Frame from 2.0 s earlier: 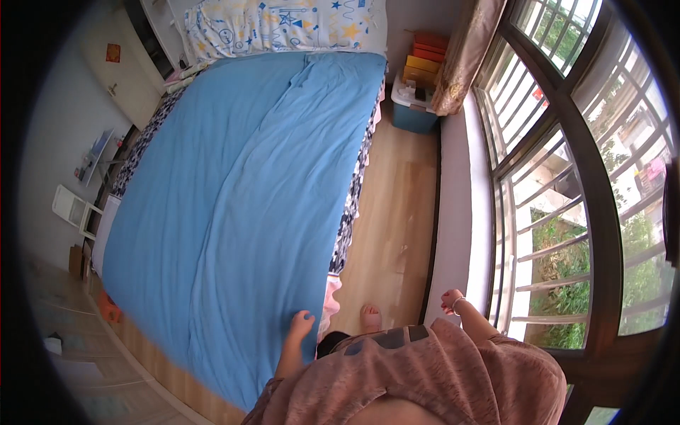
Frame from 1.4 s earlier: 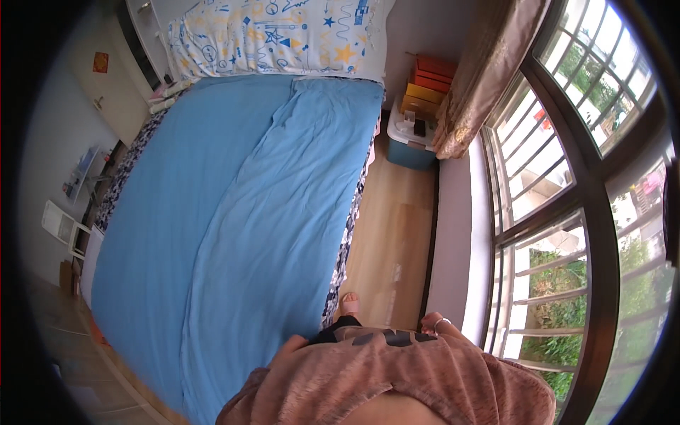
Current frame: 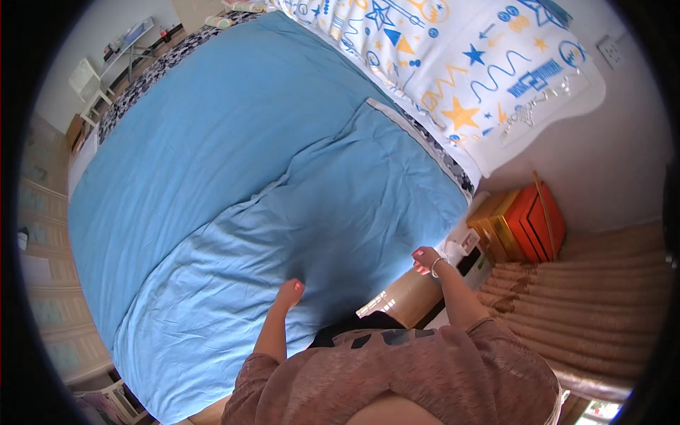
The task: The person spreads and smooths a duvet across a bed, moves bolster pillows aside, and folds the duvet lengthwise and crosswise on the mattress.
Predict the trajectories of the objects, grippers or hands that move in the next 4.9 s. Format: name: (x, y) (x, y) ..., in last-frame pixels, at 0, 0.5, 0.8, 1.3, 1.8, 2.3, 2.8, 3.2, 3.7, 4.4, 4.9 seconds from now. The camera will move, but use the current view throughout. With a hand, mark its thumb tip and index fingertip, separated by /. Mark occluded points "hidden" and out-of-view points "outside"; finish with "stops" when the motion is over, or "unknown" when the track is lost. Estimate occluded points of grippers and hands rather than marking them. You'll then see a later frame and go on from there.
blue duvet: (244, 191) (266, 167) (264, 175) (248, 166) (282, 162) (292, 147) (290, 178) (287, 181) (276, 206) (195, 222) (195, 222)
left hand: (300, 287)/(300, 288) (271, 198)/(267, 188) (269, 204)/(263, 195) (255, 167)/(254, 158) (257, 164)/(254, 162) (252, 153)/(249, 151) (309, 202)/(298, 194) (314, 308)/(322, 327) (352, 303)/(355, 312) (369, 302)/(375, 310) (336, 406)/(338, 405)
right hand: (414, 252)/(412, 254) (393, 146)/(398, 138) (385, 134)/(393, 116) (407, 108)/(411, 106) (387, 109)/(391, 110) (393, 112)/(401, 110) (444, 179)/(453, 179) (449, 186)/(460, 184) (469, 176)/(479, 176) (397, 223)/(392, 214) (336, 305)/(337, 301)

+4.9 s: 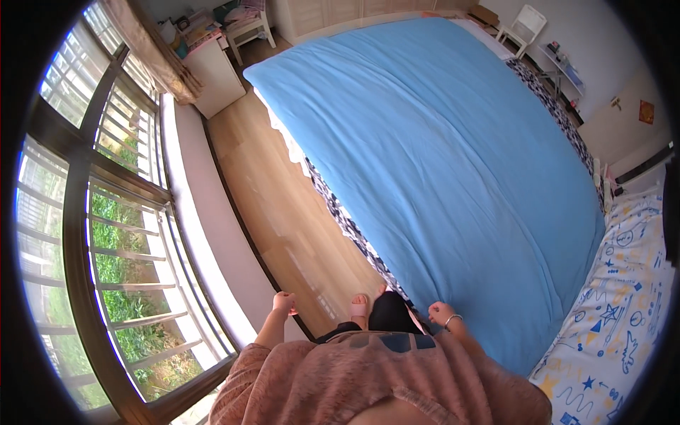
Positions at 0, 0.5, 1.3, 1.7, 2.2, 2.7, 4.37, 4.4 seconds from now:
blue duvet: (446, 165) (446, 165) (446, 165) (446, 165) (446, 165) (361, 55) (371, 69) (372, 70)
left hand: (298, 295)/(297, 297) (264, 220)/(263, 224) (210, 141)/(211, 142) (245, 94)/(245, 97) (294, 52)/(295, 54) (320, 50)/(324, 49) (297, 54)/(301, 50) (296, 55)/(300, 51)
right hand: (431, 310)/(431, 310) (400, 247)/(401, 250) (311, 163)/(313, 167) (312, 135)/(311, 138) (332, 83)/(333, 85) (352, 63)/(358, 66) (299, 69)/(308, 66) (293, 71)/(302, 68)

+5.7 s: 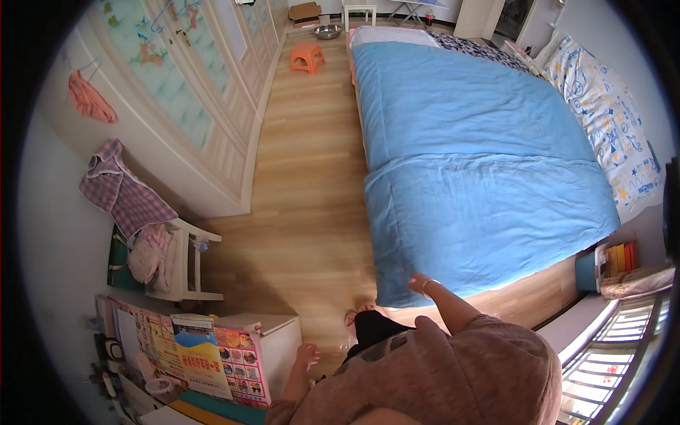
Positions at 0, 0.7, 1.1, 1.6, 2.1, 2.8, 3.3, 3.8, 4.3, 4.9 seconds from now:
blue duvet: (478, 159) (478, 159) (478, 159) (478, 159) (478, 159) (478, 159) (454, 54) (461, 65) (471, 100) (468, 195)
left hand: (317, 345)/(319, 346) (278, 255)/(280, 259) (270, 224)/(270, 225) (302, 118)/(301, 121) (333, 86)/(332, 89) (363, 60)/(359, 64) (375, 43)/(375, 46) (421, 49)/(420, 55) (495, 78)/(490, 80) (436, 179)/(448, 186)
right hand: (411, 285)/(414, 284) (387, 216)/(386, 223) (373, 199)/(374, 206) (372, 155)/(370, 161) (396, 123)/(393, 127) (379, 76)/(378, 80) (381, 37)/(385, 48) (396, 52)/(399, 56) (421, 78)/(425, 83) (384, 257)/(381, 261)

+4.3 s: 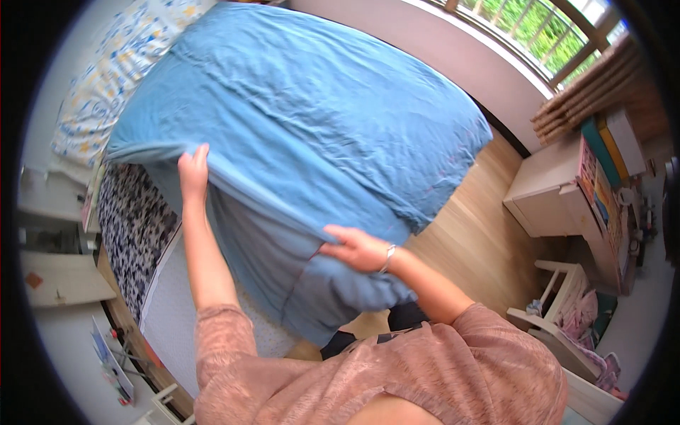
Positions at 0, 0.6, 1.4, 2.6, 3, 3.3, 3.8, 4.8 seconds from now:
blue duvet: (303, 149) (339, 143) (338, 127) (337, 156) (337, 160) (325, 146) (338, 155) (329, 127)
left hand: (206, 146)/(208, 158) (380, 167)/(375, 150) (360, 126)/(357, 132) (397, 51)/(396, 58) (416, 73)/(408, 69) (419, 83)/(412, 75) (339, 216)/(320, 224) (378, 286)/(375, 297)
right hand: (327, 251)/(323, 242) (478, 158)/(479, 160) (481, 161)/(481, 163) (485, 135)/(484, 143) (465, 124)/(467, 114) (466, 128)/(466, 117) (472, 147)/(472, 131) (463, 172)/(461, 171)

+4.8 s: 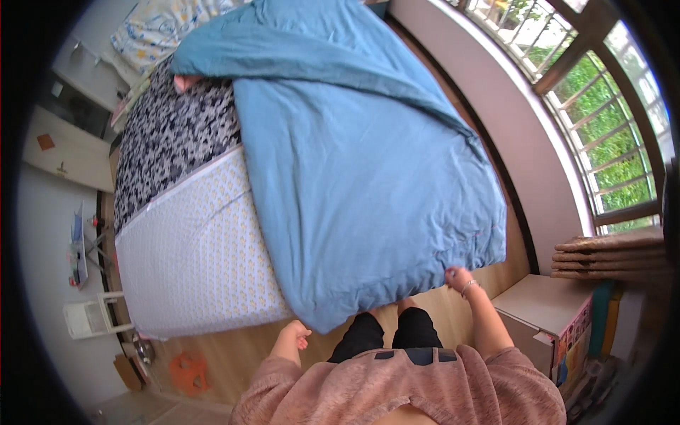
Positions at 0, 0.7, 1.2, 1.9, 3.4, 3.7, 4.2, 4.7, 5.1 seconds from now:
blue duvet: (356, 154) (345, 130) (327, 125) (327, 125) (292, 78) (296, 64) (286, 78) (282, 48) (294, 103)
left hand: (314, 329)/(307, 336) (437, 252)/(425, 225) (435, 250)/(414, 223) (425, 233)/(414, 233) (331, 80)/(331, 98) (341, 37)/(337, 49) (358, 56)/(357, 62) (326, 7)/(316, 11) (343, 17)/(341, 21)
right hand: (447, 275)/(447, 272) (513, 334)/(511, 333) (544, 292)/(542, 292) (555, 194)/(552, 196) (446, 34)/(447, 37) (417, 29)/(419, 31) (368, 14)/(371, 17) (377, 11)/(379, 12) (357, 3)/(359, 6)

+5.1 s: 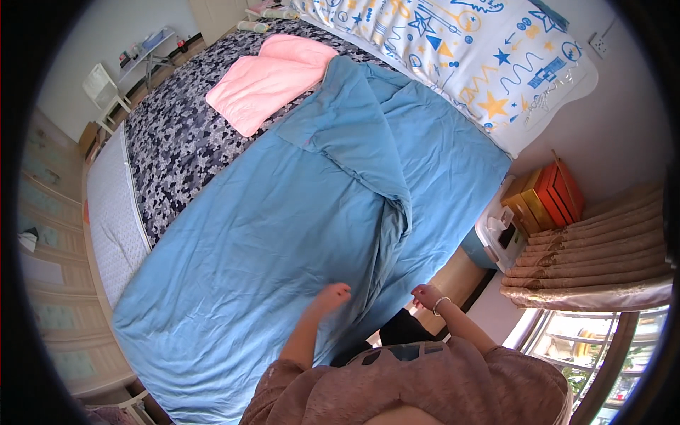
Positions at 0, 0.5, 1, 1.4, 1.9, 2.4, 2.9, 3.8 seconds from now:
blue duvet: (313, 223) (313, 223) (357, 195) (377, 168) (392, 166) (410, 139) stops
left hand: (350, 296)/(350, 292) (345, 210)/(343, 211) (451, 167)/(444, 156) (443, 237)/(442, 233) (408, 238)/(403, 232) (425, 126)/(423, 130) (393, 80)/(389, 83) (401, 67)/(399, 67)
right hand: (414, 294)/(412, 296) (422, 287)/(421, 288) (474, 236)/(471, 240) (476, 202)/(475, 204) (482, 184)/(486, 181) (489, 164)/(493, 155) (486, 163)/(490, 158) (432, 101)/(431, 104)

